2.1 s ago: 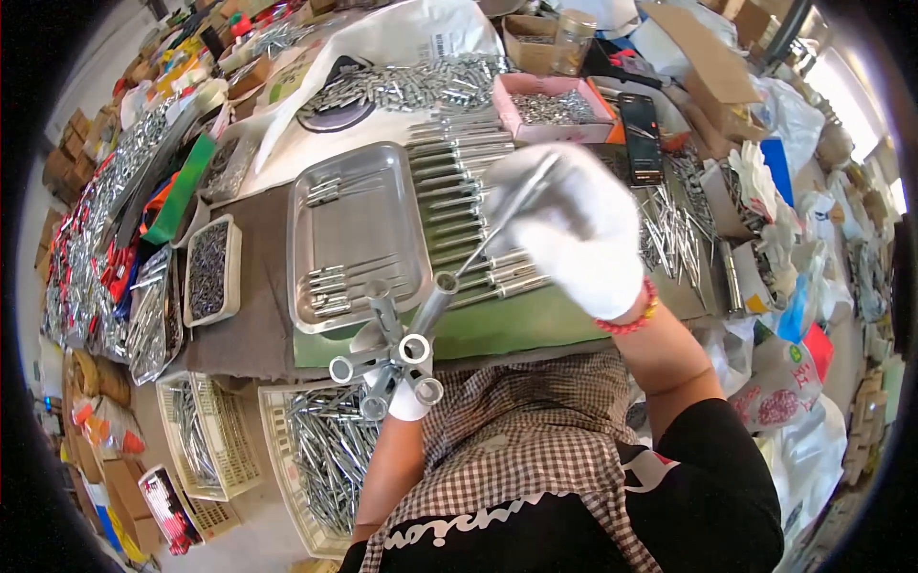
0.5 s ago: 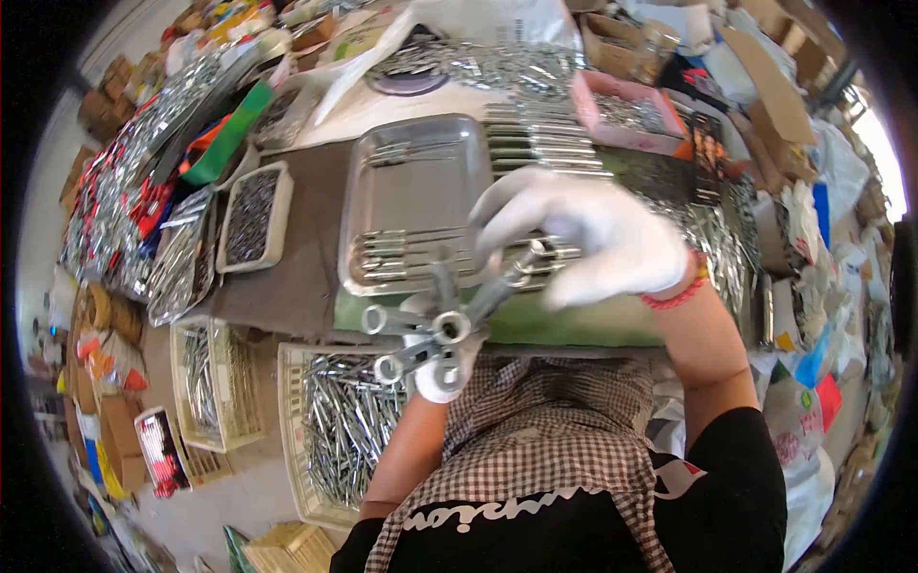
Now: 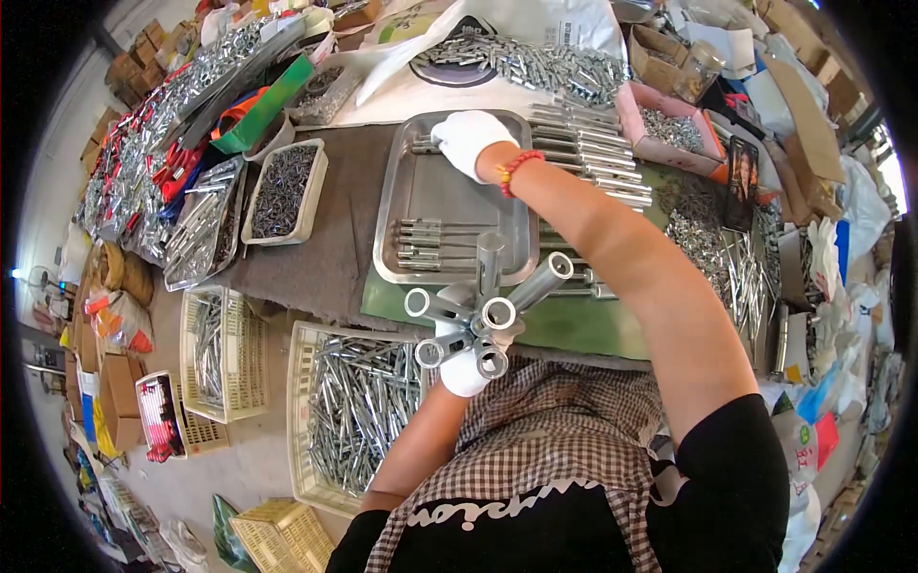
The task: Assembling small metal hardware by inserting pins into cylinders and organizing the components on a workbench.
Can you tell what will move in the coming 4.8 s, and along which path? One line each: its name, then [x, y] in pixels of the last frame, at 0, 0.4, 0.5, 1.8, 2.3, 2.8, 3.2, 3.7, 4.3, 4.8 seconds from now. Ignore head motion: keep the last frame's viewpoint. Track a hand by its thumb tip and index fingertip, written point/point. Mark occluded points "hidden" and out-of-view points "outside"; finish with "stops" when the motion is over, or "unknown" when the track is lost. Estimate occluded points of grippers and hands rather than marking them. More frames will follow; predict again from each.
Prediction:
bundle of metal cylinders: [473, 312] [480, 310] [493, 308] [485, 318] [433, 297] [436, 297] [438, 295] [461, 310] [434, 308] [475, 289]
metal pin with thick head: [435, 156] [430, 159] [462, 142] hidden hidden hidden hidden hidden hidden hidden
metal cylinder with pin: [538, 284] [544, 281] [561, 273] hidden [587, 275] [717, 222] [617, 193] hidden hidden hidden
metal pin with thick head: hidden hidden hidden [443, 150] [443, 150] [443, 150] [443, 150] [443, 150] [430, 150] [655, 186]
left hand: [445, 291]/[467, 300] [464, 292]/[481, 297] [478, 297]/[490, 296] [480, 302]/[484, 276] [482, 299]/[462, 289] [501, 309]/[468, 280] [498, 303]/[479, 307] [460, 303]/[459, 305] [476, 307]/[455, 282] [511, 313]/[488, 287]
right hand: [443, 142]/[441, 141] [437, 154]/[435, 147] [444, 132]/[444, 113] [560, 283]/[543, 219] [614, 271]/[592, 245] [728, 211]/[723, 197] [657, 198]/[653, 184] [543, 174]/[538, 157] [439, 149]/[438, 145] [676, 168]/[649, 114]

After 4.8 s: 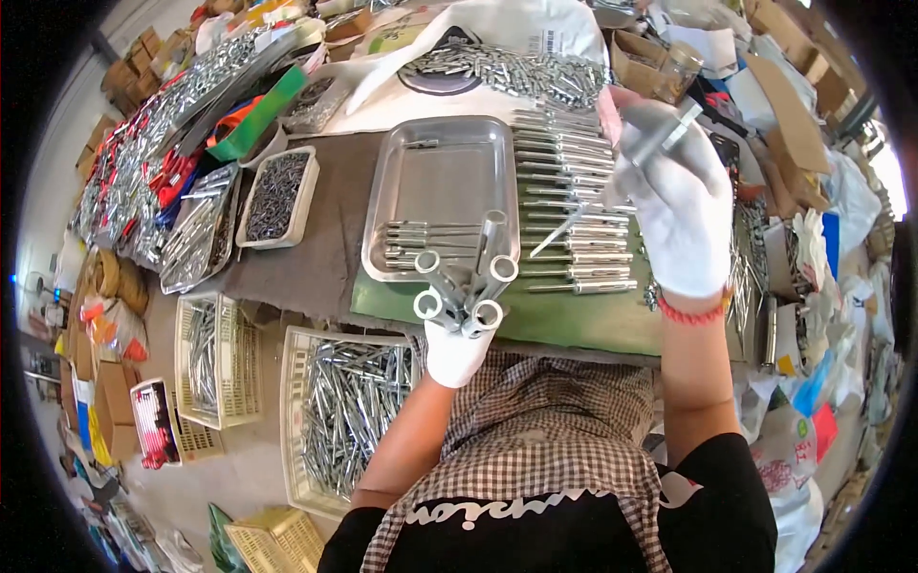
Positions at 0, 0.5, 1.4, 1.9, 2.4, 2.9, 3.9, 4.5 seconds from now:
bundle of metal cylinders: [465, 286] [460, 283] [442, 291] [478, 290] [444, 301] [505, 278] [495, 291] [526, 280]
metal pin with thick head: [624, 169] [618, 239] [514, 317] [504, 313] hidden hidden hidden hidden
metal pin with thick head: [429, 143] [429, 143] [429, 143] [429, 143] [467, 134] [539, 122] [496, 279] hidden
left hand: [500, 309]/[477, 284] [493, 307]/[464, 276] [493, 293]/[458, 258] [505, 303]/[486, 288] [483, 301]/[470, 296] [512, 307]/[485, 275] [502, 299]/[479, 260] [523, 298]/[487, 269]
right hand: [648, 155]/[622, 108] [600, 272]/[590, 204] [517, 325]/[503, 295] [481, 139]/[475, 131] [436, 144]/[435, 144] [558, 94]/[535, 57] [507, 297]/[489, 272] [601, 295]/[594, 238]

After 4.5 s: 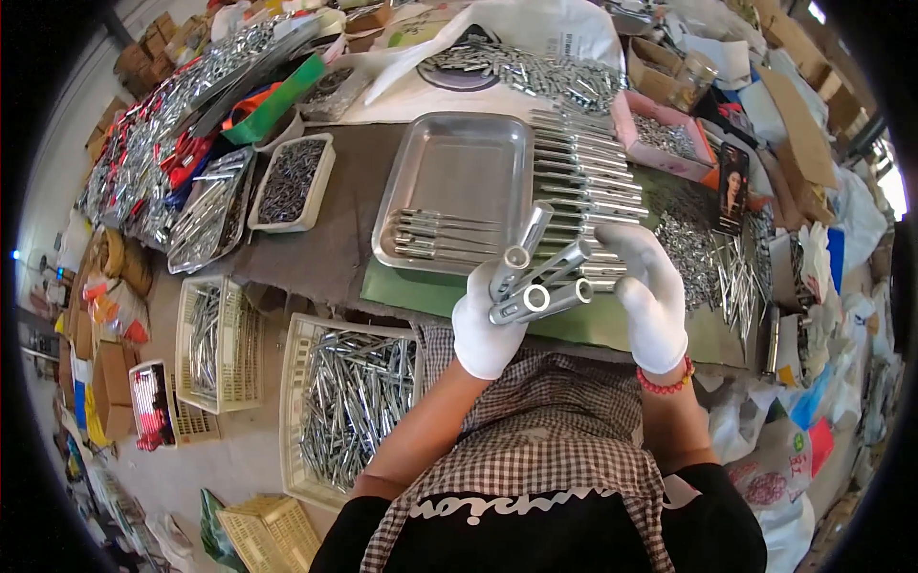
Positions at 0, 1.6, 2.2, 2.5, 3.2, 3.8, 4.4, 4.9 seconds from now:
bundle of metal cylinders: [534, 275] [420, 342] [503, 347] [504, 342] [534, 349] [517, 347] [539, 331] [659, 310]
metal pin with thick head: [429, 213] [436, 177] [670, 264] [699, 290] [720, 319] [620, 331] [583, 319] hidden
left hand: [530, 292]/[496, 262] [453, 338]/[439, 320] [516, 355]/[497, 325] [514, 346]/[490, 319] [532, 352]/[512, 320] [525, 349]/[503, 319] [559, 332]/[543, 309] [636, 324]/[638, 281]
right hand: [609, 290]/[603, 234] [446, 188]/[440, 175] [673, 278]/[660, 206] [687, 302]/[691, 234] [718, 330]/[730, 270] [612, 349]/[616, 317] [591, 408]/[641, 252] [630, 310]/[673, 242]

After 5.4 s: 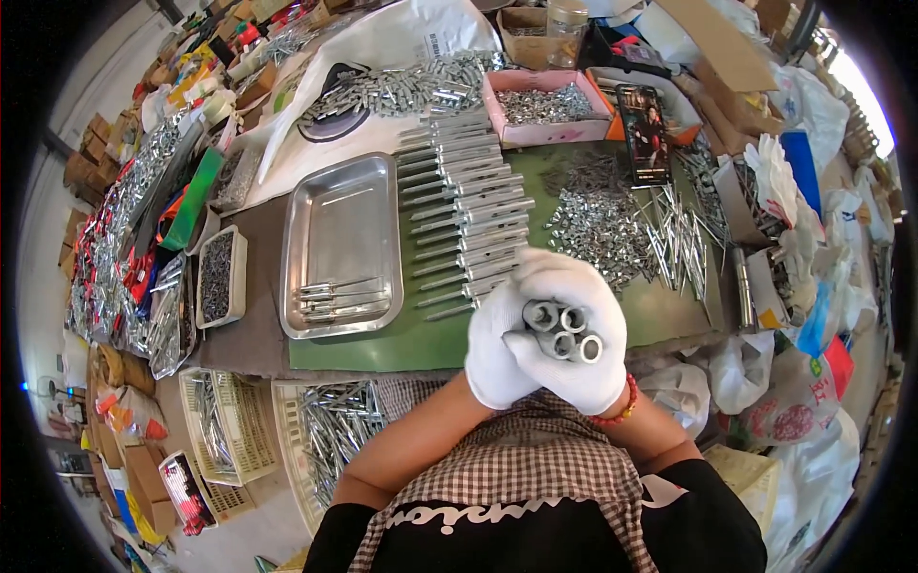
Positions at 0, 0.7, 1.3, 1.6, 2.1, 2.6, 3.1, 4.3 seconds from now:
bundle of metal cylinders: [559, 329] [481, 161] [483, 171] [484, 167] [489, 166] [493, 165] [495, 166] [458, 187]
left hand: [561, 329]/[548, 274] [465, 172]/[471, 150] [497, 198]/[478, 141] [478, 175]/[465, 149] [481, 175]/[478, 152] [498, 184]/[483, 141] [504, 195]/[483, 139] [512, 381]/[526, 357]
right hand: [511, 345]/[524, 283] [503, 149]/[510, 147] [504, 152]/[505, 145] [524, 147]/[502, 148] [521, 149]/[499, 149] [516, 148]/[500, 145] [522, 148]/[502, 143] [728, 261]/[735, 227]

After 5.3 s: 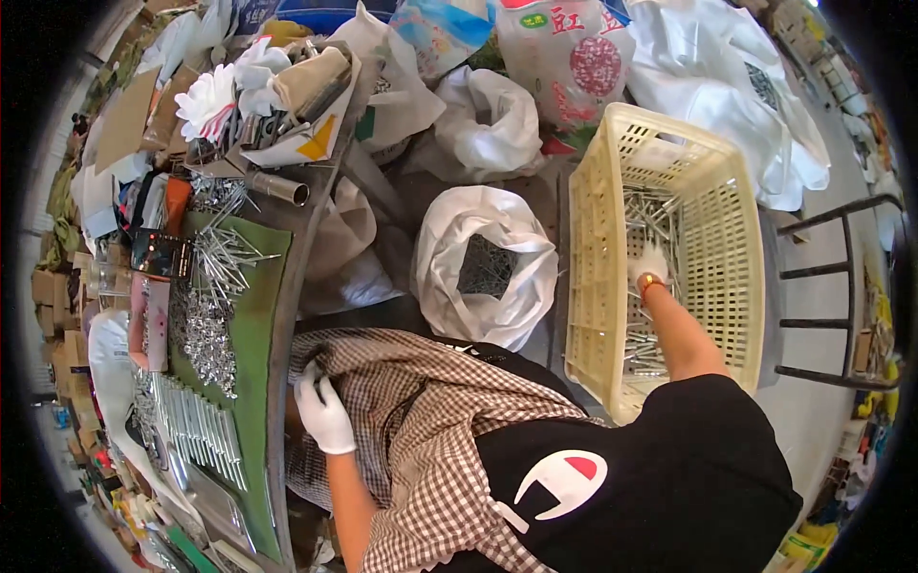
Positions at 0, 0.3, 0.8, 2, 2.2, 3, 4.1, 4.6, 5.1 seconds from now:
bunch of metal pins: hidden hidden hidden hidden hidden [321, 411] [381, 424] [363, 403] [367, 390]
left hand: [322, 377]/[312, 362] [311, 418]/[303, 409] [338, 423]/[329, 413] [327, 397]/[322, 387] [347, 390]/[342, 373] [278, 440]/[278, 412] [356, 385]/[359, 362] [341, 385]/[351, 360] [360, 387]/[355, 358]
right hand: [620, 264]/[642, 250] [606, 218]/[609, 201] [463, 167]/[455, 153] [707, 145]/[704, 132] [598, 154]/[598, 146] [383, 407]/[373, 406] [356, 426]/[336, 437] [354, 396]/[337, 411] [617, 130]/[620, 121]

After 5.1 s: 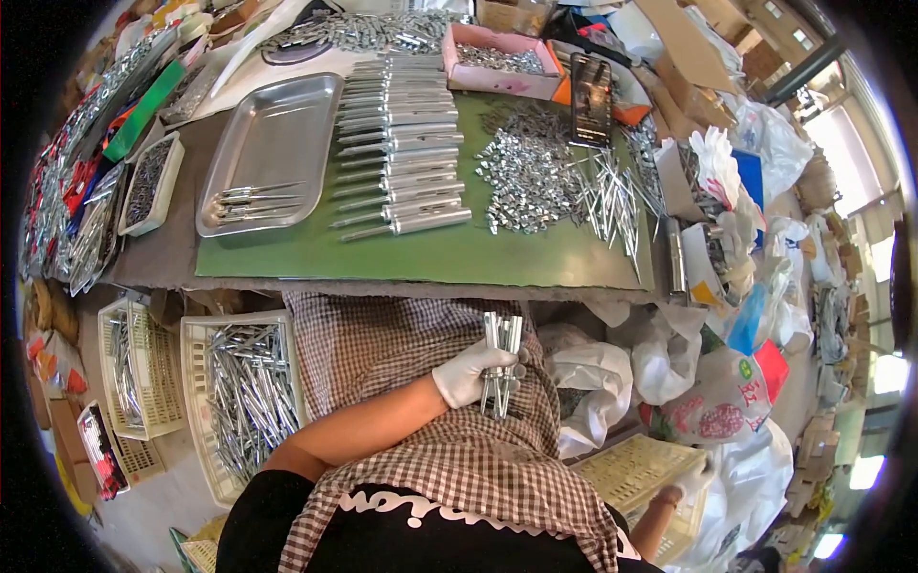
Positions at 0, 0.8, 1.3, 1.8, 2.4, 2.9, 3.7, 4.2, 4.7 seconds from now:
bunch of metal pins: [501, 361] [507, 370] [505, 371] [495, 364] [502, 371] [567, 385] [565, 389] [530, 351] [548, 388]
handful of metal pins: hidden hidden hidden hidden hidden [654, 382] [684, 355] [541, 352] [557, 392]
left hand: [508, 357]/[525, 341] [517, 364]/[532, 345] [515, 361]/[533, 344] [511, 357]/[527, 344] [510, 358]/[525, 348] [589, 399]/[609, 369] [577, 400]/[589, 378] [536, 327]/[551, 329] [567, 374]/[584, 361]
right hand: [697, 458]/[700, 456] [647, 495]/[644, 498] [644, 498]/[639, 502] [648, 505]/[639, 508] [673, 485]/[680, 488] [665, 362]/[645, 367] [702, 330]/[692, 327] [553, 349]/[557, 326] [568, 338]/[570, 320]

